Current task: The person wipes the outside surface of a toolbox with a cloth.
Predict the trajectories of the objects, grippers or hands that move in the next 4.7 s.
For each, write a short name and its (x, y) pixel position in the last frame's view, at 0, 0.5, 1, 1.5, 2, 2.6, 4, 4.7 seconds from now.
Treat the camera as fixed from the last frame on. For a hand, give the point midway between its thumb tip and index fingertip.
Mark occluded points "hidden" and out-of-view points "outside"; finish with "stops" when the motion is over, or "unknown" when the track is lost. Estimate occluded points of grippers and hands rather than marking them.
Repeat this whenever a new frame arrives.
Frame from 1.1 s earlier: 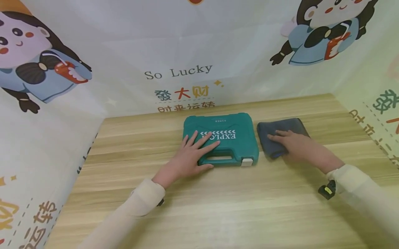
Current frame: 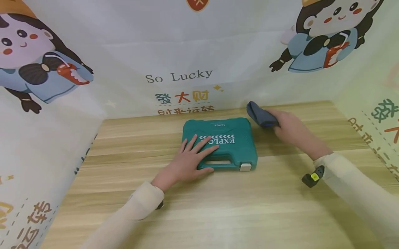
dark blue-gray cloth: (264, 116) (231, 119) (210, 118) (199, 120) (199, 120) (202, 118) (230, 117) (237, 116)
right hand: (258, 118) (228, 117) (206, 115) (192, 120) (191, 120) (196, 119) (227, 118) (234, 117)

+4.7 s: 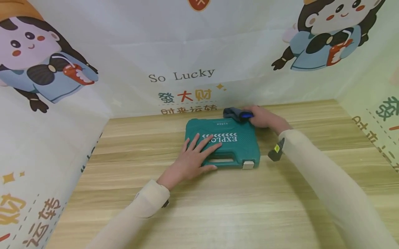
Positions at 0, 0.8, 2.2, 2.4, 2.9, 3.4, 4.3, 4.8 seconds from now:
dark blue-gray cloth: (239, 115) (251, 116) (264, 132) (265, 135) (267, 140) stops
right hand: (236, 116) (245, 119) (253, 138) (253, 141) (255, 147) (256, 150) stops

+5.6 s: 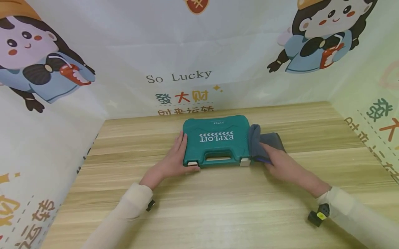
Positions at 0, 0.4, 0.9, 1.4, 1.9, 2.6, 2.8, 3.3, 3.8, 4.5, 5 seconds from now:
dark blue-gray cloth: (265, 143) (264, 143) (253, 124) (217, 106) (207, 124) (204, 123) (205, 123) (210, 122) (220, 121) (233, 122) (237, 124)
right hand: (252, 149) (254, 148) (250, 126) (218, 110) (193, 127) (191, 128) (193, 128) (199, 127) (209, 125) (219, 125) (221, 127)

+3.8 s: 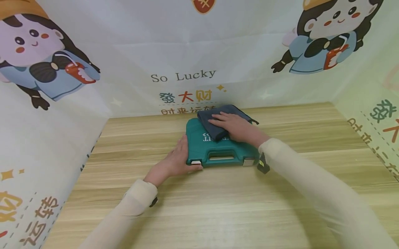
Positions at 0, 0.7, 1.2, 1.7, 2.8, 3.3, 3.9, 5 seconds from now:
dark blue-gray cloth: (224, 121) (236, 121) (240, 124) (241, 127) (223, 129) (208, 131) (206, 136) (208, 145)
right hand: (212, 125) (222, 124) (224, 127) (222, 131) (204, 135) (192, 140) (191, 146) (206, 154)

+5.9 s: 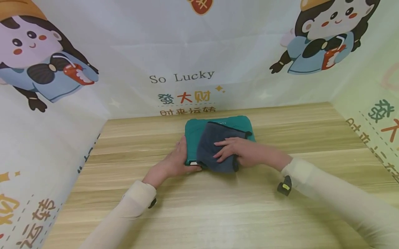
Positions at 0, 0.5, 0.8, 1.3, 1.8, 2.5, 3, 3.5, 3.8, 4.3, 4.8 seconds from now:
dark blue-gray cloth: (220, 146) (228, 144) (231, 144) (237, 136) (242, 135) (247, 140) (249, 143) (250, 145) (247, 147) (239, 150) (235, 148)
right hand: (222, 153) (232, 151) (235, 148) (238, 142) (243, 141) (240, 146) (236, 149) (235, 154) (231, 158) (225, 157) (225, 154)

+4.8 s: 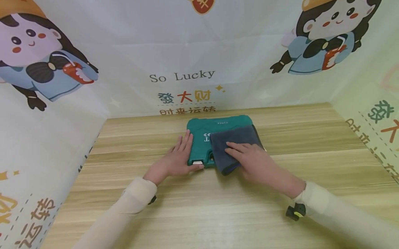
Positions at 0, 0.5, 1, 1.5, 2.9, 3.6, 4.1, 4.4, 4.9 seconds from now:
dark blue-gray cloth: (235, 148) (235, 144) (214, 155) (207, 171) (211, 173) (241, 168) (255, 165) (261, 161) (236, 127)
right hand: (225, 154) (225, 148) (207, 160) (201, 175) (202, 178) (232, 172) (248, 169) (254, 165) (232, 120)

